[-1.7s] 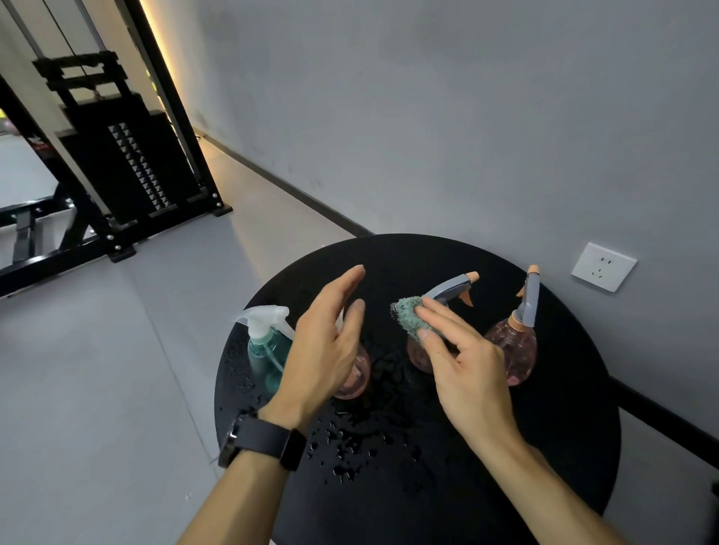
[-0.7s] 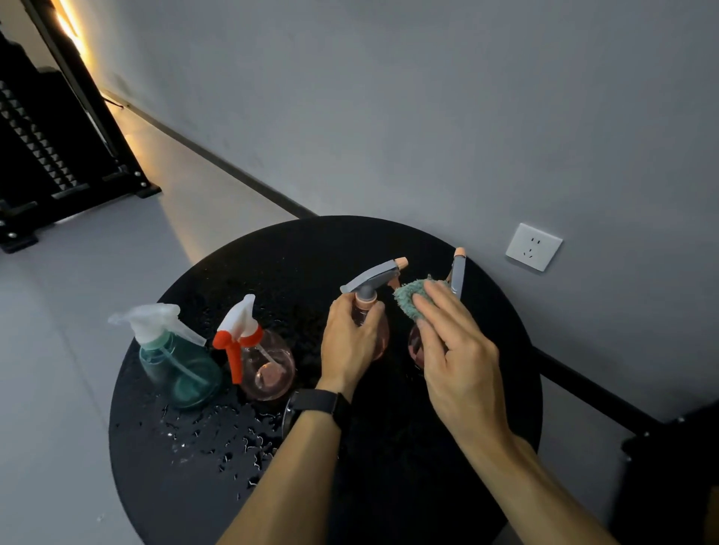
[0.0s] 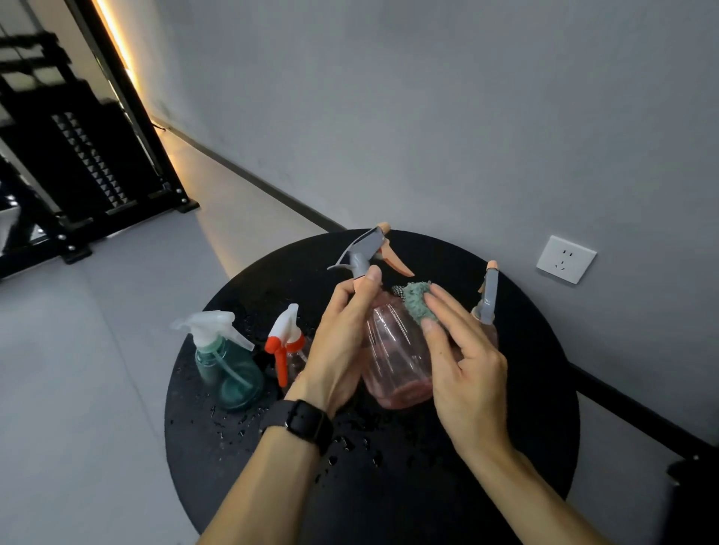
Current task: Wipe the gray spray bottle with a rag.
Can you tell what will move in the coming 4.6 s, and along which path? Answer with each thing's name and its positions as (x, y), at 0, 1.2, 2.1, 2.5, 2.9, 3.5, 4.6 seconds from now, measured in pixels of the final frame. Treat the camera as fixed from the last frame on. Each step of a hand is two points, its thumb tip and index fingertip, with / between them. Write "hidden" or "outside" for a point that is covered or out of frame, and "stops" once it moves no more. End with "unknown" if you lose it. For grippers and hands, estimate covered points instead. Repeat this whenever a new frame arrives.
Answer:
green rag: (418, 301) (317, 280) (316, 347) (359, 270) (347, 311) (352, 285) (372, 286)
pink spray bottle with gray head: (389, 333) (335, 337) (331, 305) (362, 336) (341, 320) (366, 329) (356, 311)
left hand: (383, 272)/(385, 288) (297, 282)/(351, 290) (296, 270)/(352, 300) (317, 280)/(373, 296) (299, 274)/(375, 298) (319, 285)/(381, 294) (316, 277)/(383, 289)
right hand: (428, 324)/(428, 291) (336, 303)/(325, 268) (332, 372)/(318, 345) (371, 293)/(362, 260) (361, 345)/(351, 306) (362, 315)/(353, 285) (383, 313)/(377, 277)

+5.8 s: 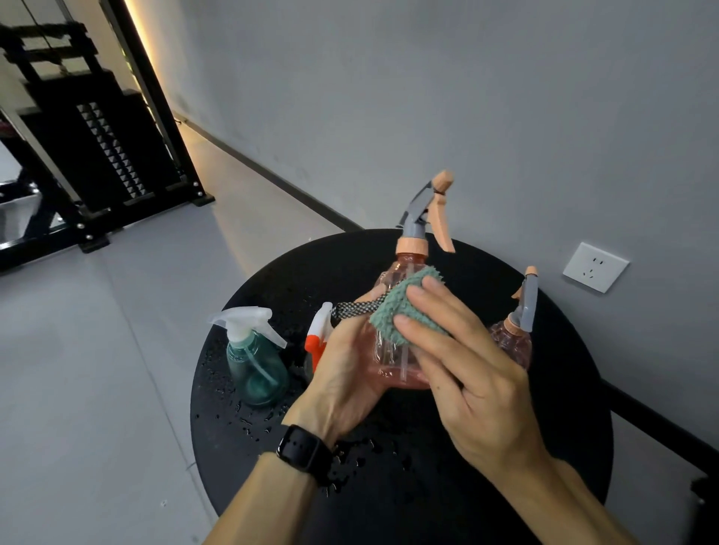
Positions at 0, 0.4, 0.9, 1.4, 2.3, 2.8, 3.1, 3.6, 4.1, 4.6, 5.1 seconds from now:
green rag: (402, 306) (370, 298) (372, 338) (397, 282) (399, 315) (409, 274) (410, 297) (419, 302) (434, 285) (438, 307) (461, 288)
pink spray bottle with gray head: (407, 303) (389, 312) (396, 289) (399, 327) (397, 314) (404, 326) (388, 322) (409, 329) (425, 340) (412, 328) (440, 334)
left hand: (387, 304)/(425, 301) (366, 301)/(411, 293) (375, 288)/(406, 317) (382, 297)/(429, 307) (365, 284)/(431, 306) (363, 279)/(428, 296) (344, 279)/(415, 296) (386, 299)/(430, 312) (387, 290)/(444, 310) (393, 289)/(434, 306) (454, 329)/(458, 312)
right hand: (415, 340)/(403, 304) (385, 329)/(367, 298) (382, 367)/(369, 336) (408, 310)/(408, 270) (403, 342)/(401, 310) (414, 302)/(422, 263) (417, 328)/(420, 289) (425, 334)/(428, 301) (438, 311)/(441, 282) (443, 341)/(442, 312) (465, 313)/(469, 282)

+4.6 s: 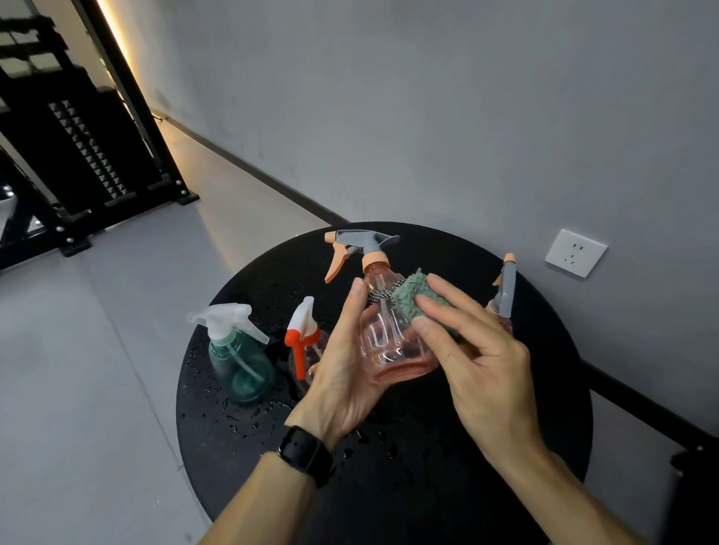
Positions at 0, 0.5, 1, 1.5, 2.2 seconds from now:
green rag: (413, 297) (434, 276) (424, 287) (425, 278) (414, 298)
pink spray bottle with gray head: (390, 318) (417, 323) (400, 319) (418, 338) (387, 308)
left hand: (368, 280)/(413, 296) (429, 318)/(435, 301) (406, 304)/(425, 300) (418, 317)/(429, 318) (344, 274)/(413, 292)
right hand: (419, 330)/(418, 301) (439, 301)/(443, 270) (428, 315)/(428, 284) (431, 303)/(433, 274) (419, 329)/(420, 293)

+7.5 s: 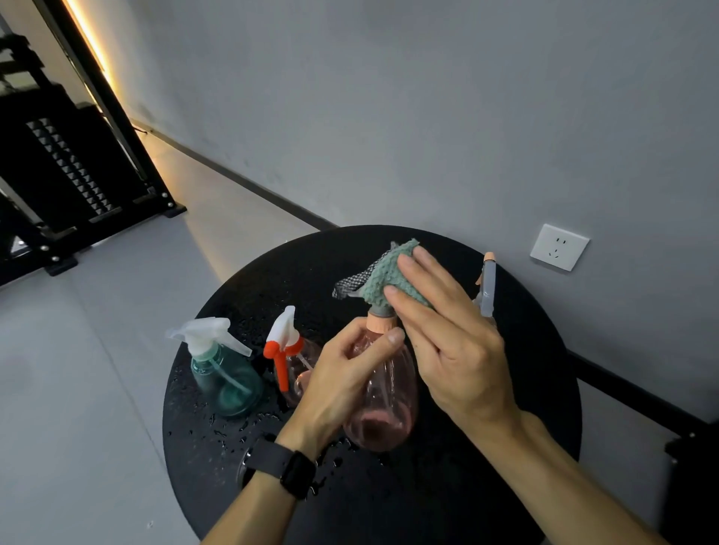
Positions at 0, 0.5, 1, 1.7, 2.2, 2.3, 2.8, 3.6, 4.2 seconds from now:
green rag: (389, 275) (404, 292) (410, 277) (393, 291) (442, 266) (443, 265) (369, 294) (369, 301) (371, 285)
pink spray bottle with gray head: (383, 376) (368, 353) (385, 342) (378, 341) (381, 381) (379, 384) stops
left hand: (397, 337)/(402, 326) (369, 303)/(374, 310) (399, 338)/(398, 307) (392, 339)/(396, 308) (399, 328)/(383, 324) (393, 324)/(384, 327) (371, 315)/(389, 319) (379, 322)/(387, 321) (368, 316)/(382, 296)
right hand: (404, 304)/(397, 278) (417, 314)/(414, 290) (422, 303)/(417, 277) (407, 319)/(401, 292) (453, 279)/(455, 256) (452, 281)/(452, 255) (380, 323)/(377, 292) (381, 326)/(374, 299) (381, 315)/(383, 284)

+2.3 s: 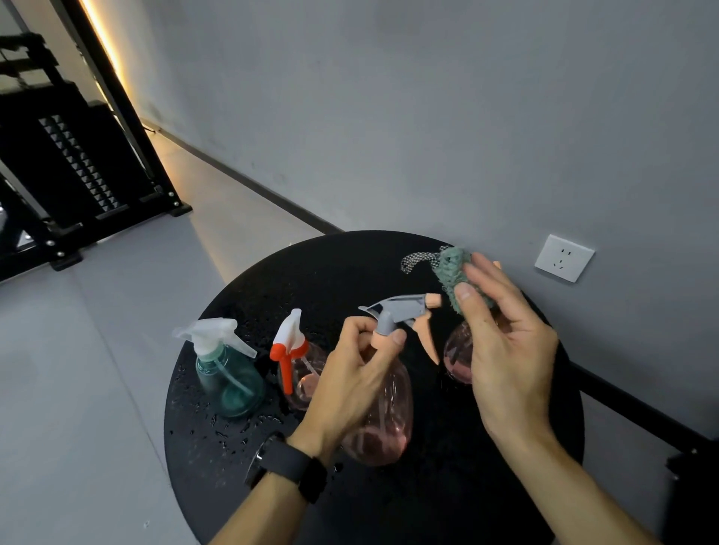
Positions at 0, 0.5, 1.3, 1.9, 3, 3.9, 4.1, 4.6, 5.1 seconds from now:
green rag: (453, 273) (378, 299) (378, 307) (381, 291) (391, 292) (439, 280) (440, 279) (432, 283) (431, 285)
pink spray bottle with gray head: (384, 390) (382, 394) (380, 398) (378, 394) (369, 399) (383, 375) (375, 369) stops
left hand: (400, 330)/(391, 333) (378, 321)/(396, 325) (386, 328)/(394, 327) (375, 322)/(390, 302) (360, 322)/(385, 316) (383, 328)/(386, 320) (379, 335)/(371, 329) (376, 338)/(361, 322) (378, 337)/(365, 322)
right hand: (461, 289)/(462, 264) (388, 329)/(386, 298) (389, 332)/(383, 305) (390, 321)/(393, 291) (402, 321)/(400, 294) (447, 308)/(447, 281) (448, 306)/(448, 280) (444, 306)/(440, 282) (441, 308)/(438, 285)

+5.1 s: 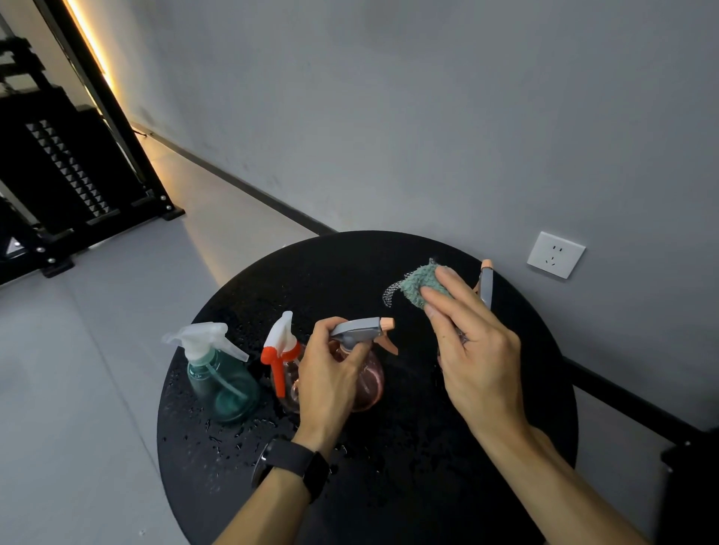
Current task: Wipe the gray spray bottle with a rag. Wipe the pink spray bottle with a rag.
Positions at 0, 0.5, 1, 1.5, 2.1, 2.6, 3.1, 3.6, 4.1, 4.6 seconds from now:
green rag: (421, 284) (420, 287) (473, 281) (537, 281) (532, 280) (537, 283) (547, 287) (538, 287) (492, 240) (366, 224)
pink spray bottle with gray head: (362, 369) (363, 372) (415, 355) stops
pink spray bottle with gray head: (483, 294) (483, 294) (483, 294) (483, 294) (488, 336) (489, 353) (501, 358) (514, 332) (458, 284) (321, 279)
left hand: (370, 337)/(357, 323) (362, 346)/(346, 303) (413, 316)/(401, 270) (474, 342)/(463, 299) (488, 323)/(478, 302) (495, 342)/(489, 334) (495, 308)/(487, 331) (462, 278)/(497, 300) (425, 257)/(458, 260) (306, 245)/(358, 252)
right hand: (431, 308)/(428, 285) (430, 312)/(428, 286) (483, 307)/(479, 283) (546, 303)/(544, 281) (542, 301)/(538, 280) (546, 304)/(543, 282) (555, 305)/(553, 283) (543, 305)/(554, 278) (503, 260)/(513, 233) (371, 235)/(374, 198)

